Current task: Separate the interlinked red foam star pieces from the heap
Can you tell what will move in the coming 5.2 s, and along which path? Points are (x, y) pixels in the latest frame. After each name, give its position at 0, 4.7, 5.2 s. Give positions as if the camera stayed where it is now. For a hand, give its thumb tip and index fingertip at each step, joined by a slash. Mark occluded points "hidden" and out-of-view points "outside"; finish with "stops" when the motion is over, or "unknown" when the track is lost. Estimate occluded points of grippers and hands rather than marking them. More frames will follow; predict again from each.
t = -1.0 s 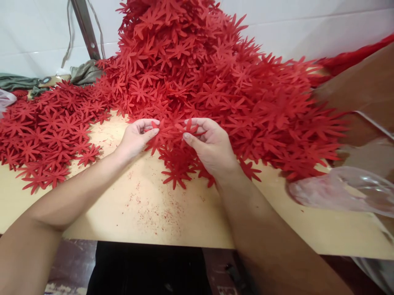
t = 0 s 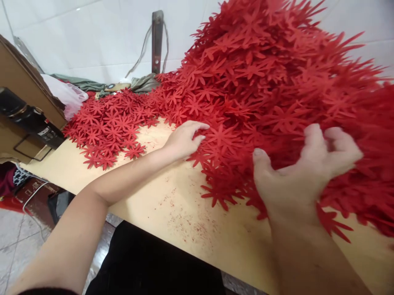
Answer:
right hand: (252, 151)/(295, 121) (304, 120)/(315, 62) (324, 99)/(281, 82)

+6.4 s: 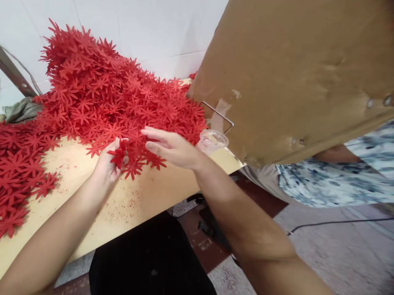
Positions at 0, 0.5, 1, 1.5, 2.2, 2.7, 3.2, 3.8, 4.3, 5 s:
stack of red foam stars: (119, 154) (116, 151) (115, 150) (117, 145) (123, 145) (115, 144) (123, 143) (119, 142) (127, 143) (147, 133)
left hand: (121, 141)/(126, 141) (114, 135)/(118, 138) (108, 137)/(115, 139) (107, 137)/(113, 139) (121, 141)/(120, 137) (109, 134)/(108, 139) (124, 139)/(121, 140) (120, 135)/(114, 145) (126, 141)/(119, 145) (119, 139)/(114, 142)

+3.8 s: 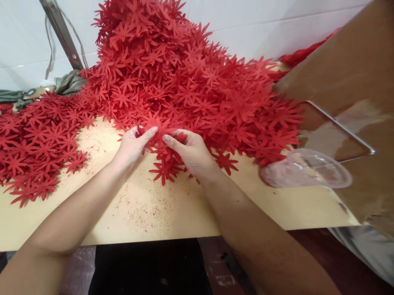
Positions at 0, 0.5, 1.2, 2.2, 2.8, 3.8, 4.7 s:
stack of red foam stars: (158, 134) (168, 136) (198, 128) (185, 133) (168, 138) (177, 134) (171, 136)
left hand: (162, 125)/(150, 135) (167, 133)/(156, 137) (158, 129)/(151, 131) (148, 124)/(143, 127) (176, 141)/(165, 139) (143, 126)/(137, 118) (153, 127)/(143, 123)
right hand: (162, 137)/(164, 140) (171, 128)/(171, 133) (202, 114)/(202, 129) (184, 121)/(185, 124) (166, 132)/(173, 148) (165, 133)/(170, 145) (172, 129)/(180, 150)

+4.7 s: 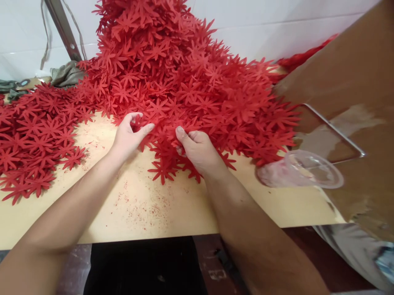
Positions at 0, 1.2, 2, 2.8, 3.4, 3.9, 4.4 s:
stack of red foam stars: (173, 134) (171, 133) (166, 135) (171, 129) (185, 131) (169, 134) (167, 135)
left hand: (155, 124)/(144, 119) (150, 118)/(136, 109) (174, 141)/(168, 135) (150, 129)/(147, 127) (152, 132)/(152, 130) (173, 135)/(167, 135) (148, 119)/(140, 112)
right hand: (175, 126)/(181, 148) (169, 128)/(181, 142) (158, 140)/(164, 149) (175, 124)/(178, 145) (184, 122)/(181, 133) (163, 136)/(164, 140) (167, 133)/(169, 142)

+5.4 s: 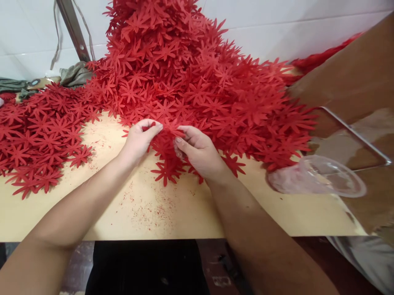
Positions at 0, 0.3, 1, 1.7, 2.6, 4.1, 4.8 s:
stack of red foam stars: (171, 131) (175, 131) (166, 137) (161, 129) (192, 130) (181, 131) (200, 129)
left hand: (163, 126)/(160, 129) (169, 130)/(168, 129) (156, 124)/(152, 126) (152, 125)/(155, 118) (157, 116)/(158, 117) (173, 132)/(171, 139) (163, 124)/(157, 135)
right hand: (172, 136)/(175, 137) (173, 136)/(177, 137) (177, 145)/(177, 143) (184, 132)/(188, 113) (193, 122)/(191, 130) (184, 127)/(188, 131) (202, 121)/(207, 126)

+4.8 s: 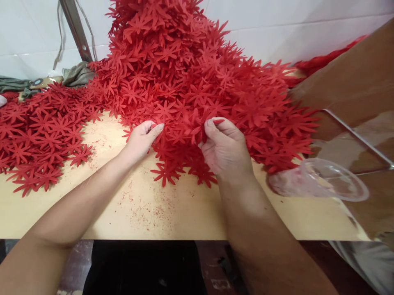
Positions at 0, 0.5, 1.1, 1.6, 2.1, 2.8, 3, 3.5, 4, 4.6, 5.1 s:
stack of red foam stars: (200, 129) (202, 131) (181, 131) (186, 131) (186, 132) (188, 130) (186, 130) (177, 135) (180, 131) (173, 131) (179, 134)
left hand: (163, 125)/(157, 135) (151, 126)/(147, 121) (185, 137)/(178, 141) (169, 129)/(163, 132) (162, 121)/(159, 115) (171, 129)/(163, 135) (170, 130)/(164, 135) (181, 128)/(160, 144) (176, 127)/(171, 128) (167, 127)/(161, 137) (172, 130)/(163, 138)
right hand: (202, 122)/(207, 127) (204, 121)/(207, 126) (181, 132)/(186, 133) (193, 124)/(196, 129) (186, 128)/(191, 129) (194, 124)/(195, 128) (190, 126)/(193, 126) (174, 139)/(176, 135) (179, 134)/(183, 131) (176, 137)/(176, 129) (182, 133)/(182, 126)

